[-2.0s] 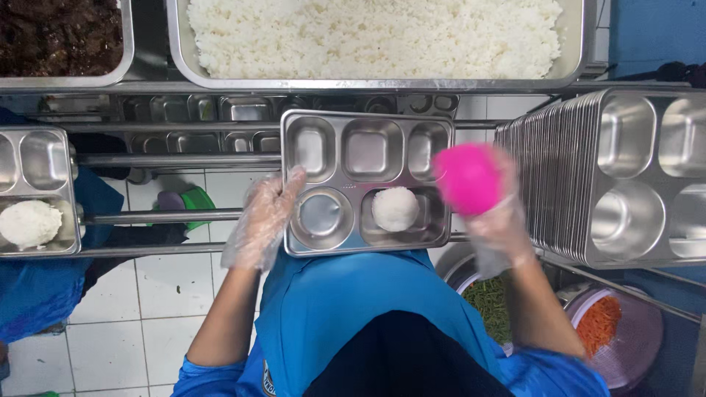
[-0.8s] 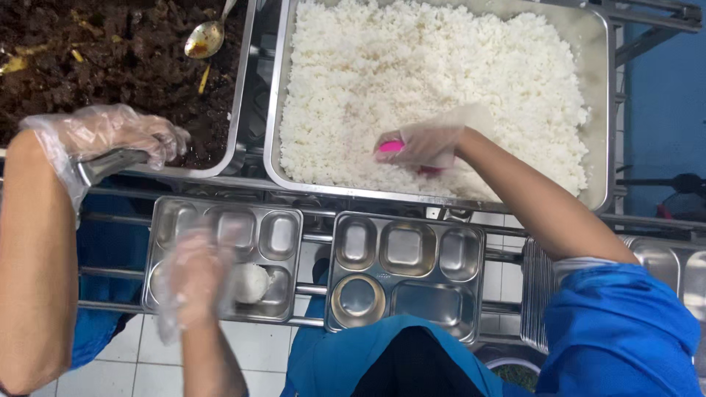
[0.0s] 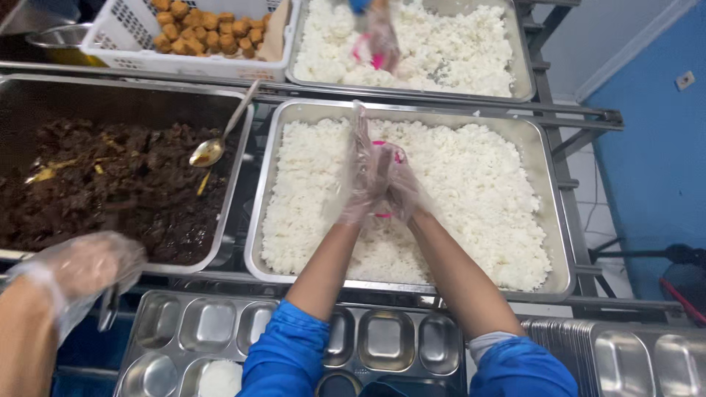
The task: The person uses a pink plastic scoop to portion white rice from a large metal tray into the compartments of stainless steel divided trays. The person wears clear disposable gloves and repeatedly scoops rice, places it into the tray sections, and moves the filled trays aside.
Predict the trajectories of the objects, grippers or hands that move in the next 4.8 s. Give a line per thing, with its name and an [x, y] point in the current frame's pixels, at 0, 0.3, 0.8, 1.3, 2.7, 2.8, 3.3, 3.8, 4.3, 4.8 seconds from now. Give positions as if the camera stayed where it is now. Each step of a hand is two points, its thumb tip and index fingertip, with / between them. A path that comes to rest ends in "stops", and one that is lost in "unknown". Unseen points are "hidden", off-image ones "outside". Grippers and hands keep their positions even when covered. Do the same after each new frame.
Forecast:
pink plastic scoop: [381, 168] [383, 179] [382, 172] [385, 181] [378, 161] [383, 161] [435, 222] outside [505, 271] [357, 160]
steel divided tray: [386, 372] [386, 372] [386, 372] [386, 372] [386, 372] [386, 372] [386, 372] [386, 372] [379, 359] [228, 362]
left hand: [390, 153]/[366, 110] [383, 133]/[375, 104] [384, 146]/[384, 128] [379, 139]/[382, 141] [366, 135]/[367, 127] [375, 139]/[381, 136] [328, 256]/[329, 241] [308, 365]/[309, 360] [309, 337]/[306, 345] [157, 339]/[155, 357]
right hand: [393, 152]/[370, 148] [391, 147]/[370, 143] [391, 150]/[377, 149] [392, 152]/[372, 159] [387, 157]/[382, 155] [390, 158]/[380, 157] [444, 240]/[414, 234] outside [485, 294]/[515, 265] [351, 172]/[366, 154]

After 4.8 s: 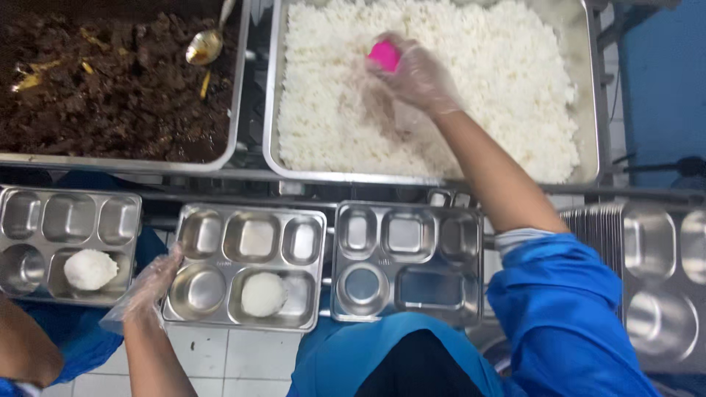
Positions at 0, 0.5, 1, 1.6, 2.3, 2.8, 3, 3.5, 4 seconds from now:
pink plastic scoop: [384, 56] [380, 146] [400, 100] [402, 67] [407, 66] [410, 69] [419, 68] [410, 85] [413, 60]
steel divided tray: [247, 267] [238, 259] [114, 235] stops
left hand: [178, 241]/[177, 260] [176, 229]/[172, 248] [343, 185]/[320, 114] [353, 26]/[364, 10] [421, 37]/[411, 27] [409, 37]/[412, 12] [417, 39]/[418, 6] [413, 20]/[421, 12] [391, 28]/[414, 30]
right hand: [376, 70]/[394, 49] [371, 163]/[378, 151] [399, 69]/[381, 88] [425, 43]/[396, 57] [428, 56]/[412, 45] [433, 50]/[403, 60] [434, 40]/[411, 45] [420, 46]/[401, 52] [404, 47]/[404, 40]

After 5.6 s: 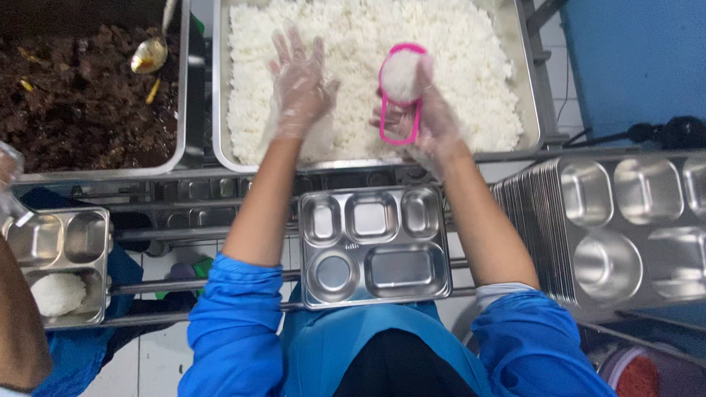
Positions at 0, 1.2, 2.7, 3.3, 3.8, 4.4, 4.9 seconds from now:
pink plastic scoop: [404, 79] [470, 208] [383, 126] [350, 57] [350, 54] [350, 46] [353, 55]
steel divided tray: [373, 245] [374, 252] [215, 246] stops
left hand: [336, 71]/[312, 36] [310, 251]/[313, 252] [300, 187]/[252, 130] [307, 8]/outside [358, 12]/outside [345, 3]/[347, 0] [356, 13]/[356, 14]
right hand: [421, 68]/[391, 88] [446, 220]/[479, 187] [363, 97]/[363, 105] [347, 27]/[339, 32] [363, 28]/[348, 23] [357, 14]/[338, 22] [368, 12]/[337, 22]

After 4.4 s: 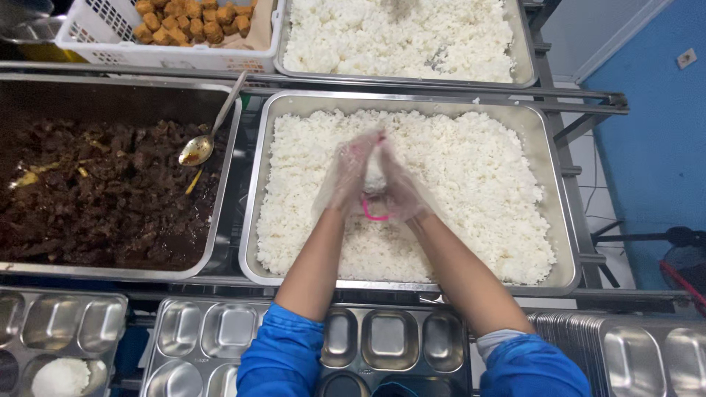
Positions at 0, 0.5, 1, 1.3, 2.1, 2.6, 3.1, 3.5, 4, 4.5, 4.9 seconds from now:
pink plastic scoop: [375, 171] [377, 180] [369, 167] [381, 168] [368, 177] [354, 181] [419, 310] outside [525, 327] [392, 159] [373, 207]
steel divided tray: [389, 369] [389, 369] [389, 369] [389, 369] [389, 369] [389, 369] [389, 369] [389, 369] [394, 370] [243, 371] [224, 371]
left hand: [372, 139]/[374, 131] [382, 148]/[381, 147] [374, 144]/[370, 142] [361, 142]/[367, 138] [353, 136]/[362, 141] [327, 153]/[331, 144] [342, 272]/[356, 259] [311, 371]/[309, 365] [325, 355]/[322, 369] [164, 360]/[158, 361] [158, 345]/[149, 356]
right hand: [383, 149]/[365, 147] [393, 149]/[363, 148] [381, 148]/[372, 150] [374, 154]/[370, 156] [384, 158]/[370, 155] [404, 159]/[448, 128] [422, 358]/[411, 323] outside [491, 331]/[504, 310] [401, 168]/[406, 157] [365, 220]/[374, 207]

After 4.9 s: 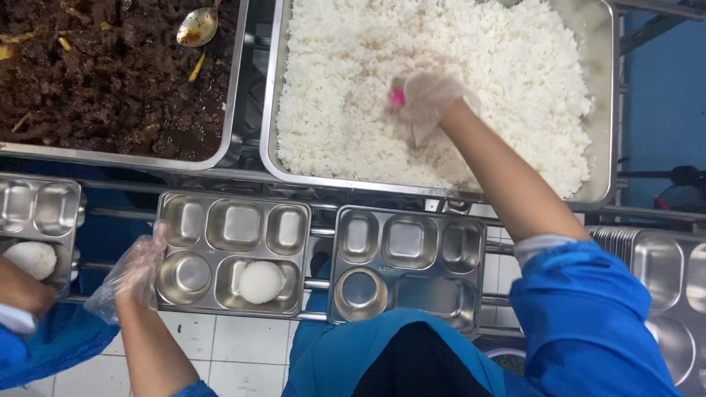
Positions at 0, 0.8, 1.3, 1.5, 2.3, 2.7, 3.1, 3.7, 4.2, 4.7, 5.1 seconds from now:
pink plastic scoop: [400, 99] [412, 75] [412, 58] [413, 53] [412, 57] [422, 32] [422, 29] [406, 30] [424, 29] [420, 57] [404, 48]
steel divided tray: [232, 256] [219, 242] stops
left hand: [164, 226]/[155, 237] [448, 91]/[429, 1] outside outside [425, 14]/[425, 6] outside [435, 7]/outside outside outside/[397, 0] [446, 8]/[431, 17] [419, 15]/[420, 13]
right hand: [390, 112]/[400, 100] [408, 59]/[403, 34] [438, 14]/[404, 11] [425, 18]/[405, 15] [440, 14]/[404, 13] outside/[416, 2] outside/[410, 7] [430, 11]/[416, 12] [425, 17]/[418, 15] [459, 13]/[415, 8] [434, 17]/[403, 26]

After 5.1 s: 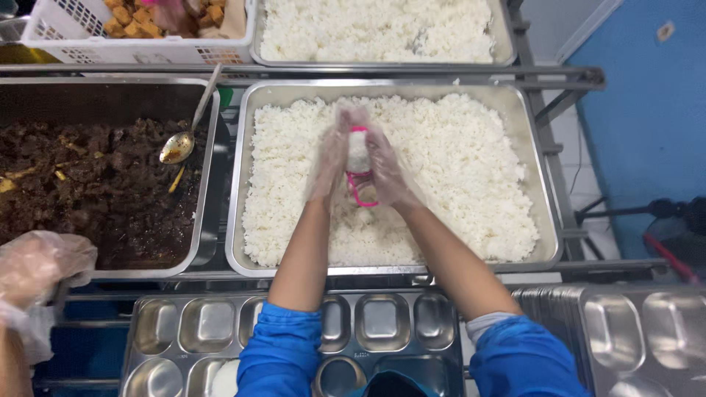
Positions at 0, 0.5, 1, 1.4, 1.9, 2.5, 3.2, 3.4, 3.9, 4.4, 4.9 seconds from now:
pink plastic scoop: [359, 154] [381, 200] [461, 368] [415, 389] [508, 344] [452, 200] [349, 213] [374, 217] [344, 163] [357, 160] [364, 166]
steel divided tray: [383, 351] [383, 351] [383, 351] [383, 351] [438, 368] [339, 347] [280, 354] [253, 376] stops
left hand: [367, 128]/[369, 124] [345, 156]/[357, 144] [313, 305]/[308, 298] [307, 355]/[306, 347] [376, 350]/[369, 364] [262, 329]/[269, 322] [224, 337]/[217, 347] [283, 332]/[265, 310] [392, 164]/[370, 113] [355, 124]/[350, 89] [367, 133]/[357, 119]
right hand: [377, 132]/[356, 135] [396, 183]/[371, 187] [448, 387]/[464, 339] outside/[427, 379] [484, 348]/[529, 340] [435, 219]/[469, 176] [336, 233]/[342, 217] [359, 229]/[364, 225] [369, 145]/[345, 136] [360, 133]/[349, 128] [379, 127]/[349, 132]

